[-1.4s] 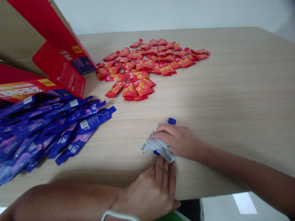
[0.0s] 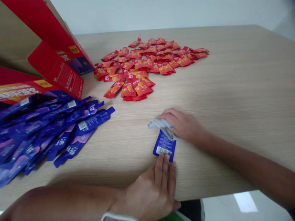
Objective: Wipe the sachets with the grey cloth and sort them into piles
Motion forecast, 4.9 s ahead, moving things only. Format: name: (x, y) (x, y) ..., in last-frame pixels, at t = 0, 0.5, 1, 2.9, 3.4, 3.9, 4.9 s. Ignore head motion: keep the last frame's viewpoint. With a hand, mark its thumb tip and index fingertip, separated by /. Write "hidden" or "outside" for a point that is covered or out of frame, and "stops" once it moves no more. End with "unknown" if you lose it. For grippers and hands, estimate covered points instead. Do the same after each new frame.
grey cloth: (162, 126) (182, 104) (183, 103) hidden (179, 109) (182, 113) (180, 113)
blue sachet: (165, 145) (168, 143) (163, 137) hidden hidden hidden hidden
left hand: (183, 205)/(175, 166) (181, 177)/(174, 142) (159, 150)/(159, 139) outside/(71, 197) (112, 168)/(113, 173) (126, 152)/(125, 157) unknown
right hand: (168, 126)/(159, 120) (183, 100)/(182, 93) (182, 100)/(182, 95) unknown

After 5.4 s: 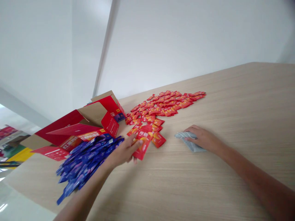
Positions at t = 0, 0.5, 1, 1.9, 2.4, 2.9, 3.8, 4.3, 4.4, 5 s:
grey cloth: (190, 141) (195, 136) (193, 133) (182, 157) (181, 160) (184, 174) (181, 175) (180, 158) (182, 161) (184, 149)
red sachet: (142, 145) (181, 184) (187, 185) (187, 188) (187, 188) (187, 191) (187, 193) (187, 189) (187, 189) (185, 186)
left hand: (144, 142)/(143, 143) (176, 189)/(177, 165) outside/(191, 220) outside/(188, 218) outside/(188, 218) outside/(188, 218) outside/(187, 220) outside/(188, 218) outside/(188, 218) outside/(186, 217)
right hand: (186, 138)/(184, 134) (191, 134)/(190, 129) (190, 131)/(190, 126) (185, 158)/(179, 151) (183, 160)/(179, 153) (185, 173)/(179, 165) (183, 172)/(175, 161) (184, 158)/(179, 151) (186, 162)/(178, 152) (183, 148)/(182, 142)

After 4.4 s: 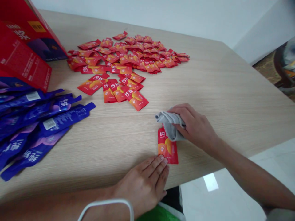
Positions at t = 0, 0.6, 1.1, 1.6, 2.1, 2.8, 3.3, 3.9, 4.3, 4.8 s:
grey cloth: (171, 124) (169, 113) (185, 97) (184, 97) (185, 99) (157, 147) (164, 123) (160, 137) (165, 113) (163, 116)
red sachet: (168, 146) (167, 144) (170, 146) (165, 145) (176, 141) (165, 132) (161, 139) (157, 145) (162, 137) (161, 137)
left hand: (169, 190)/(168, 168) (172, 195)/(168, 168) (172, 140)/(167, 124) (175, 137)/(172, 123) (167, 156)/(176, 153) (170, 190)/(165, 166) (172, 202)/(163, 167) (169, 191)/(163, 168) stops
right hand: (173, 125)/(167, 116) (170, 111)/(168, 105) (186, 94)/(185, 91) (185, 93)/(184, 91) (186, 94)/(184, 92) (162, 139)/(157, 133) (165, 122)/(160, 115) (165, 133)/(157, 126) (169, 114)/(163, 107) (166, 118)/(160, 112)

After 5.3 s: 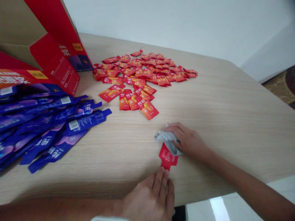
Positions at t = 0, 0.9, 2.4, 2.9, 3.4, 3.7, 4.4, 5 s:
grey cloth: (168, 141) (238, 100) (201, 113) (195, 115) (162, 152) (160, 127) (168, 121) (166, 122)
red sachet: (169, 153) (180, 137) (232, 108) stops
red sachet: (149, 110) (149, 110) (159, 124) (167, 140) (164, 135) (165, 143) stops
left hand: (177, 205)/(171, 183) (188, 155)/(187, 140) (169, 143)/(164, 123) (174, 192)/(174, 159) (176, 191)/(168, 163) (176, 191)/(170, 159) (176, 193)/(170, 161) (176, 191)/(169, 163)
right hand: (171, 139)/(165, 133) (245, 96)/(243, 93) (202, 110)/(200, 105) (195, 112)/(193, 107) (167, 147)/(159, 140) (161, 127)/(158, 120) (168, 118)/(166, 112) (164, 122)/(164, 115)

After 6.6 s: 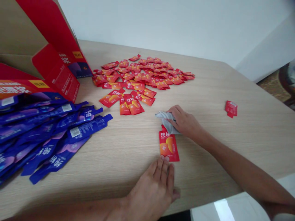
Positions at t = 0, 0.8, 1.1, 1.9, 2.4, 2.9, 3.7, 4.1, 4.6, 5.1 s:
grey cloth: (167, 122) (163, 160) (166, 121) (164, 160) (165, 149) (165, 130) (183, 125) (200, 116) (216, 113) (230, 135)
red sachet: (169, 146) (167, 141) (169, 146) (167, 141) (167, 146) (169, 150) (168, 144) (168, 144) (172, 142) (221, 114)
left hand: (180, 194)/(172, 166) (180, 193)/(170, 169) (180, 194)/(171, 167) (180, 194)/(169, 170) (179, 194)/(170, 169) (180, 194)/(171, 167) (178, 176)/(173, 163) (170, 162)/(178, 139) (168, 163)/(179, 137) (220, 120)/(217, 112)
right hand: (168, 122)/(168, 117) (168, 152)/(164, 147) (166, 121)/(166, 116) (170, 151)/(165, 148) (169, 144)/(165, 138) (166, 128)/(164, 122) (183, 120)/(183, 116) (202, 112)/(200, 107) (220, 109)/(218, 101) (234, 138)/(229, 118)

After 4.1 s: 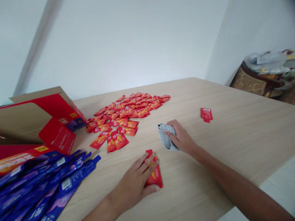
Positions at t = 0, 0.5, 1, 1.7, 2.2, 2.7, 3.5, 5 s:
grey cloth: (167, 136) (173, 130) (171, 149) (160, 166) (161, 161) (163, 154) (158, 155) (149, 194)
red sachet: (153, 171) (159, 167) (197, 123) (201, 120) stops
red sachet: (120, 141) (120, 141) (120, 141) (120, 138) (119, 141) (139, 167) (154, 185) (153, 183)
left hand: (158, 191)/(159, 162) (159, 193)/(164, 159) (194, 131)/(190, 123) (132, 138)/(123, 134) (121, 147)/(118, 142) (143, 183)/(139, 166) outside/(164, 213) outside/(166, 215)
right hand: (166, 132)/(166, 128) (174, 126)/(172, 120) (176, 151)/(168, 136) (160, 164)/(154, 154) (160, 157)/(155, 151) (161, 150)/(157, 144) (158, 153)/(154, 145) (151, 190)/(142, 185)

